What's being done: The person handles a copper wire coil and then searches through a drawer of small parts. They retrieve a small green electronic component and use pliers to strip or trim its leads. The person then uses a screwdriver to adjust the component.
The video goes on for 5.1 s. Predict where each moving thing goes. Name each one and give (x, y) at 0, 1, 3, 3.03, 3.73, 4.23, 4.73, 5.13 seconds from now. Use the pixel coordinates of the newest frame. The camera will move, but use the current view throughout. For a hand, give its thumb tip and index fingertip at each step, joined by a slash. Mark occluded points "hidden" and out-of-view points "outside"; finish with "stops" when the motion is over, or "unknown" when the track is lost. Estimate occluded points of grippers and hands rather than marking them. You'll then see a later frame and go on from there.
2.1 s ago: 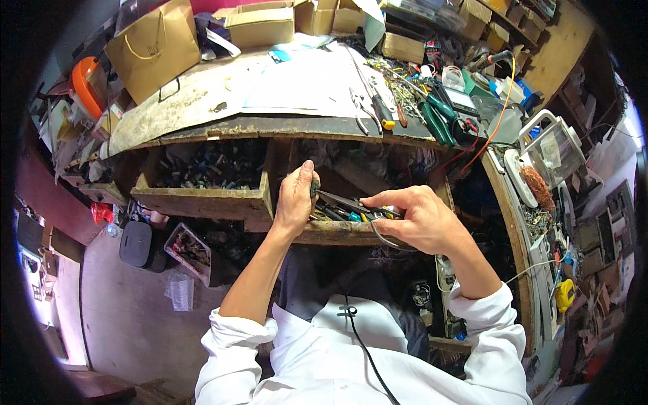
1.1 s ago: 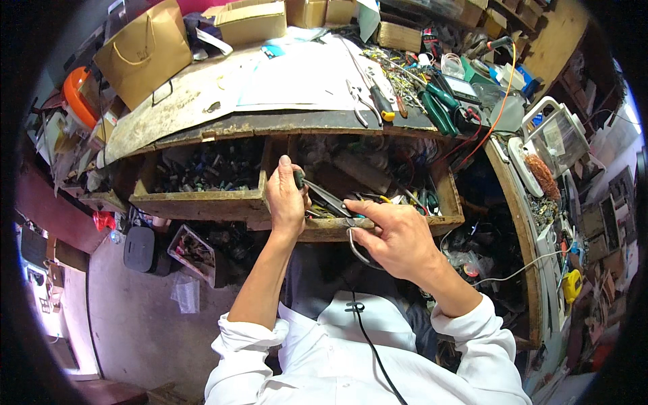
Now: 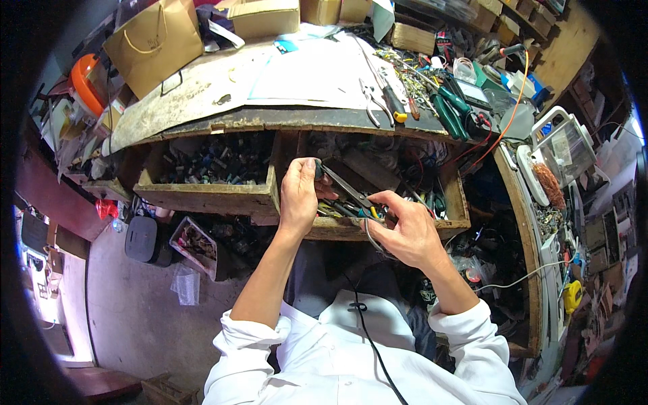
large metal scissors: (364, 202) (425, 96) (419, 103) stops
small green electronic component: (317, 169) (318, 174) (330, 167) (331, 167) (332, 169) (331, 173) (338, 178) (338, 179)
yellow-handled cutting pliers: (376, 213) (376, 213) (360, 169) (359, 169) (351, 170) (353, 173) (355, 180) (363, 180)
left hand: (311, 160)/(321, 163) (325, 170)/(324, 166) (336, 171)/(332, 160) (336, 172)/(333, 160) (338, 174)/(339, 169) (338, 177)/(339, 174) (341, 183)/(342, 176) (340, 184)/(343, 177)
right hand: (369, 221)/(374, 203) (428, 104)/(431, 96) (369, 177)/(384, 176) (368, 179)/(382, 177) (370, 186)/(372, 180) (371, 188)/(376, 178) (374, 178)/(379, 176) (378, 181)/(385, 181)

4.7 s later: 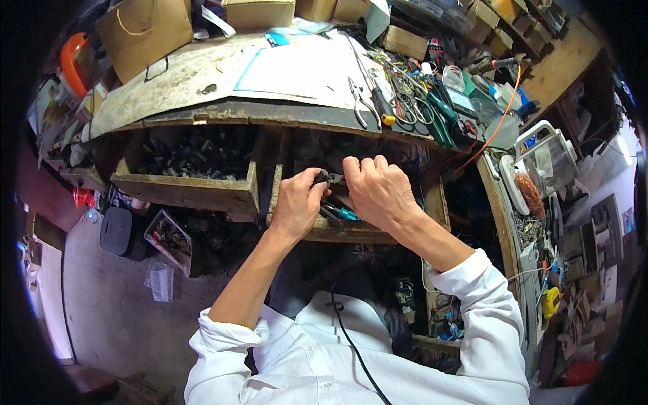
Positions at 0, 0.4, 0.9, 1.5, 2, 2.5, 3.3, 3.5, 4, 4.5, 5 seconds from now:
small green electronic component: (321, 177) (321, 178) (317, 174) (315, 170) (314, 170) (256, 221) (233, 267) (233, 269) (237, 274) (242, 275) (243, 277)
yellow-handled cutting pliers: (344, 180) (350, 181) (346, 177) (350, 175) (341, 173) (287, 221) (267, 260) (268, 269) (261, 274) (268, 272) (269, 276)
left hand: (324, 182)/(326, 175) (324, 183)/(326, 176) (322, 178)/(325, 173) (322, 175)/(325, 170) (321, 176)/(324, 171) (260, 227)/(259, 215) (235, 272)/(237, 263) (236, 273)/(236, 263) (241, 280)/(236, 269) (246, 281)/(243, 271) (247, 284)/(243, 273)
right hand: (358, 179)/(364, 177) (362, 182)/(368, 182) (358, 184)/(362, 182) (356, 182)/(362, 174) (353, 181)/(354, 177) (300, 236)/(308, 233) (273, 268)/(271, 254) (276, 276)/(277, 263) (274, 283)/(278, 279) (281, 281)/(286, 277) (284, 281)/(290, 280)

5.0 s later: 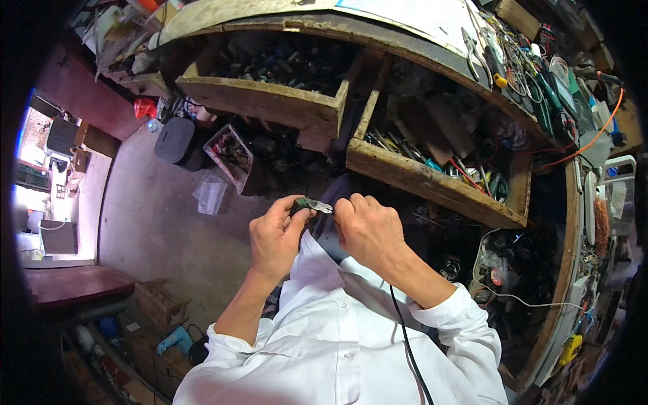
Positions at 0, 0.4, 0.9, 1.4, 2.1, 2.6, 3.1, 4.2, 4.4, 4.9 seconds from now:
small green electronic component: (301, 204) (300, 216) (301, 214) (301, 202) (309, 206) (314, 214) (291, 200) (314, 223) (337, 201) (311, 201)
yellow-handled cutting pliers: (330, 210) (355, 190) (331, 191) (319, 216) (338, 214) (340, 226) (333, 213) (340, 232) (361, 214) (381, 211)
left hand: (304, 212)/(302, 199) (320, 218)/(318, 214) (324, 206)/(325, 211) (318, 202)/(320, 195) (334, 196)/(328, 208) (339, 213)/(329, 222) (314, 195)/(310, 209) (342, 217)/(335, 229) (355, 200)/(350, 200) (326, 215)/(319, 183)
right hand: (345, 219)/(352, 220) (353, 176)/(345, 195) (336, 203)/(343, 202) (349, 211)/(353, 207) (354, 226)/(360, 226) (351, 233)/(353, 245) (347, 229)/(349, 222) (351, 243)/(358, 237) (347, 226)/(364, 218) (366, 220)/(383, 217)

